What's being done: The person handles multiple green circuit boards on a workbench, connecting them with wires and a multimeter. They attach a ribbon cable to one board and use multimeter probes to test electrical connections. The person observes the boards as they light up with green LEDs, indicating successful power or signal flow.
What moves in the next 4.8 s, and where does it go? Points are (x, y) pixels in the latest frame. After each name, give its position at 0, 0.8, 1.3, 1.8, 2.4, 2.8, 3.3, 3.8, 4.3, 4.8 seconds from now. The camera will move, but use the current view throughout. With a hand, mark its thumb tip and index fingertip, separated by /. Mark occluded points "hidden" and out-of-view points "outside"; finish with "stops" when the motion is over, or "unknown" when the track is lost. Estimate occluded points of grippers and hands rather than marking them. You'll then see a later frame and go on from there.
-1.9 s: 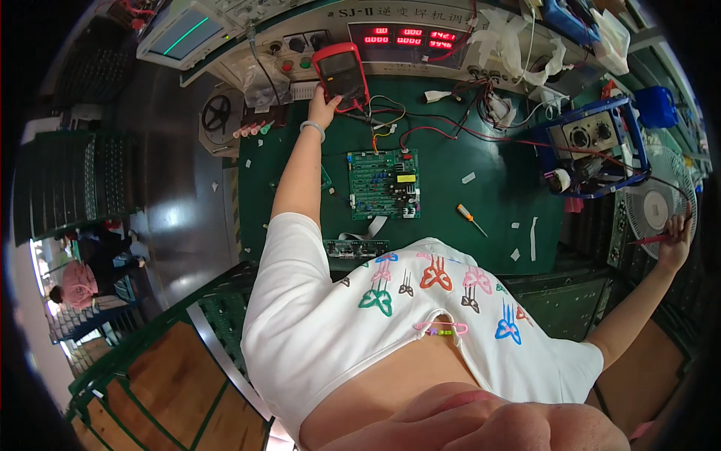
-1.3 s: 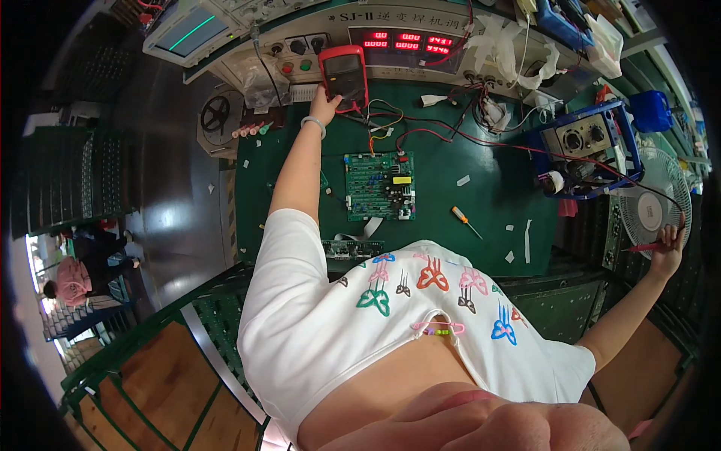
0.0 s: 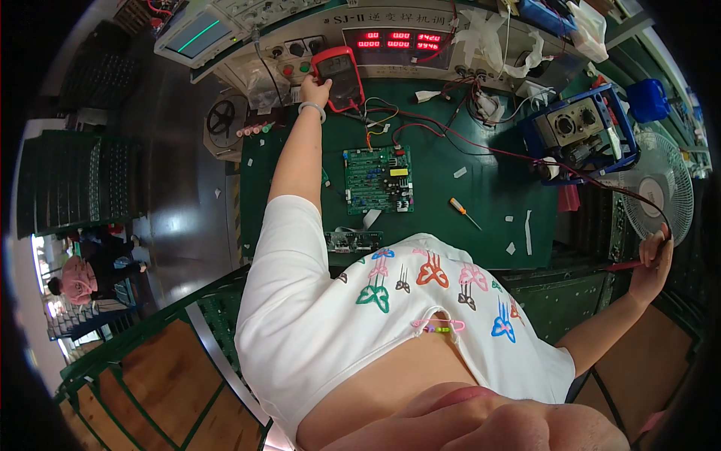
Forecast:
red and black test probes: (629, 265) (517, 247) (545, 250) (580, 196) (575, 207) (572, 213) (549, 220) (534, 219) (535, 228) (542, 224)
left hand: (330, 80)/(319, 77) (507, 260)/(520, 243) (526, 253)/(539, 234) (514, 172)/(513, 169) (599, 128)/(598, 122) (575, 205)/(571, 196) (557, 216)/(558, 212) (545, 211)/(544, 215) (542, 215)/(542, 217) (548, 212)/(546, 213)
right hand: (670, 245)/(662, 220) (520, 264)/(520, 251) (522, 245)/(527, 240) (594, 213)/(601, 210) (641, 181)/(634, 180) (572, 207)/(566, 202) (542, 223)/(540, 215) (528, 218)/(522, 214) (559, 194)/(560, 191) (573, 176)/(571, 176)

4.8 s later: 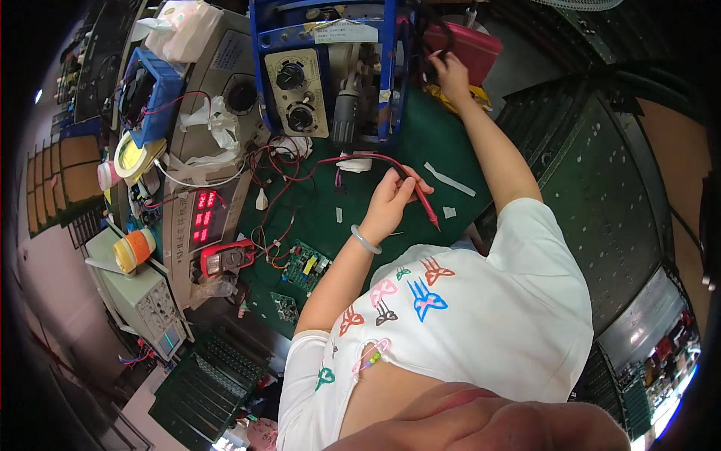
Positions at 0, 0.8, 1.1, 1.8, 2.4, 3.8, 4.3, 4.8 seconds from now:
red and black test probes: (420, 197) (422, 194) (418, 225) (328, 241) (333, 215) (374, 258) (375, 246) (383, 245)
cable with round blue metal connector: (433, 56) (473, 125) (422, 143) (363, 181) (360, 196) (391, 216) stops
wire harness with yellow leads and white plugs: hidden hidden hidden hidden hidden (416, 205) (424, 200) (414, 224)
left hand: (413, 179)/(417, 177) (451, 165)/(447, 147) (426, 167)/(441, 169) (350, 180)/(359, 183) (349, 204)/(356, 205) (394, 248)/(402, 237) (391, 227)/(394, 221) (400, 227)/(400, 221)
right hand: (432, 58)/(433, 56) (467, 37)/(465, 57) (462, 94)/(453, 92) (467, 296)/(475, 290) (442, 244)/(451, 273) (466, 120)/(472, 127) (480, 155)/(475, 159) (424, 231)/(436, 221)

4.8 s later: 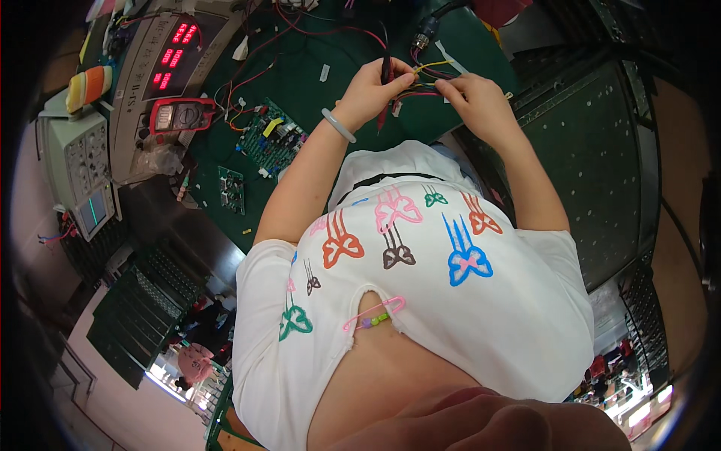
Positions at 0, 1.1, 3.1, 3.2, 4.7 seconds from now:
red and black test probes: (384, 97) (359, 54) (388, 39) (388, 39) (368, 50)
wire harness with yellow leads and white plugs: (428, 81) (450, 75) (438, 100) (438, 100) (424, 120)
left hand: (413, 78)/(412, 76) (349, 33)/(358, 23) (374, 21)/(379, 15) (369, 20)/(382, 16) (322, 24)/(340, 19)
right hand: (440, 89)/(452, 90) (461, 44)/(436, 49) (441, 72)/(420, 85) (437, 72)/(413, 81) (416, 92)/(405, 81)

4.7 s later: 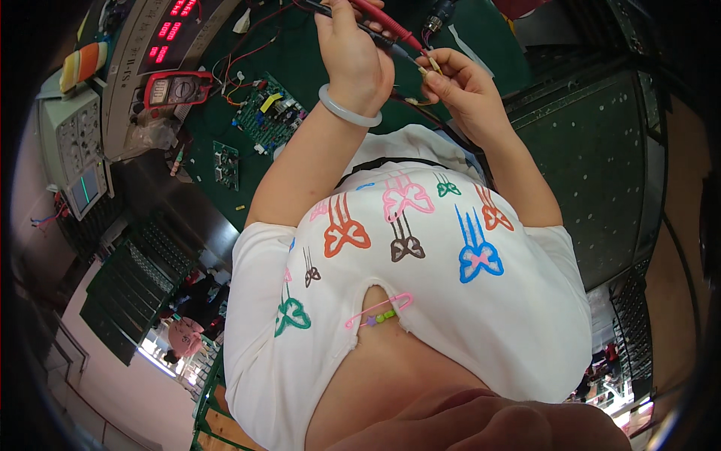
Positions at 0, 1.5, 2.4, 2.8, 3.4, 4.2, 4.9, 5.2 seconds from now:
red and black test probes: (383, 27) (392, 34) (389, 43) (423, 18) (333, 2) (378, 53) (365, 77) (366, 78)
wire harness with yellow leads and white plugs: (437, 107) (440, 117) (433, 112) (435, 89) (384, 68) (360, 110) (349, 133) (352, 135)
left hand: outside outside (342, 16)/(358, 15) (370, 48)/(377, 31) (388, 89)/(380, 44) (344, 104)/(344, 106) (333, 131)/(331, 133) (335, 134)/(334, 135)
right hand: (431, 76)/(419, 64) (432, 87)/(421, 77) (411, 88)/(405, 79) (437, 54)/(428, 49) outside/(353, 18) (471, 79)/(480, 68) (396, 16)/(387, 13) (393, 21)/(374, 19)

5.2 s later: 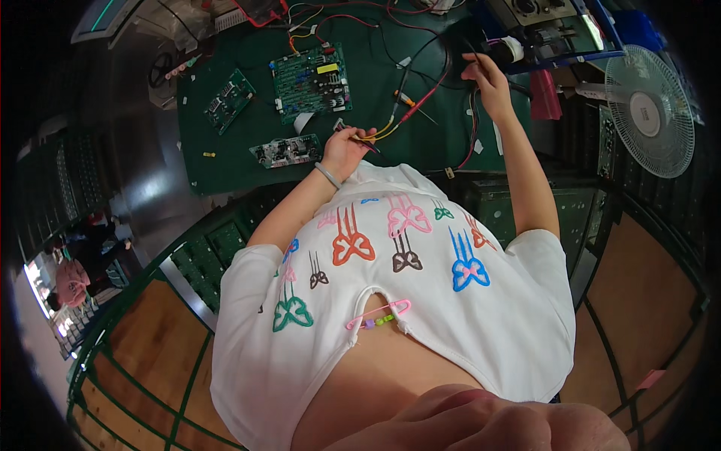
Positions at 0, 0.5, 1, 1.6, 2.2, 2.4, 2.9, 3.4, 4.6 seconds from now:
red and black test probes: (410, 100) (399, 117) (406, 119) (399, 126) (403, 122) (409, 115) (399, 118) stops
wire harness with yellow leads and white plugs: (368, 139) (361, 149) (366, 149) (368, 159) (372, 156) (366, 152) (363, 143) (351, 133) (351, 127)
left hand: (353, 130)/(353, 130) (345, 134)/(345, 132) (354, 128)/(356, 124) (356, 140)/(358, 137) (362, 140)/(367, 141) (360, 139)/(365, 140) (370, 144)/(372, 134) (273, 171)/(263, 163) (285, 163)/(271, 155)
right hand: (472, 75)/(463, 65) (478, 95)/(469, 84) (433, 116)/(446, 100) outside (414, 79)/(405, 70) (447, 71)/(443, 62) (357, 131)/(364, 133) (351, 113)/(343, 120) (353, 110)/(346, 117)

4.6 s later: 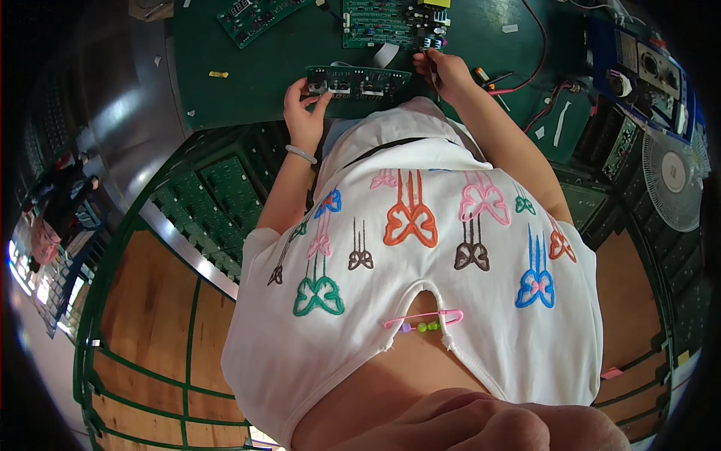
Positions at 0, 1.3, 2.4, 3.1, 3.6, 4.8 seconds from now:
narrow green control board with knobs: (357, 83) (355, 83) (349, 80) (348, 85) (346, 74) (335, 64)
small white wired switch: hidden hidden outside outside (574, 56) (507, 33)
left hand: (330, 93)/(310, 80) (329, 92)/(308, 78) (324, 90)/(305, 76) (322, 98)/(305, 79) (318, 90)/(304, 74) (301, 87)/(288, 70)
right hand: (429, 49)/(417, 54) (425, 51)/(417, 57) outside/(493, 4) outside (554, 73)/(556, 64) (496, 41)/(497, 33)

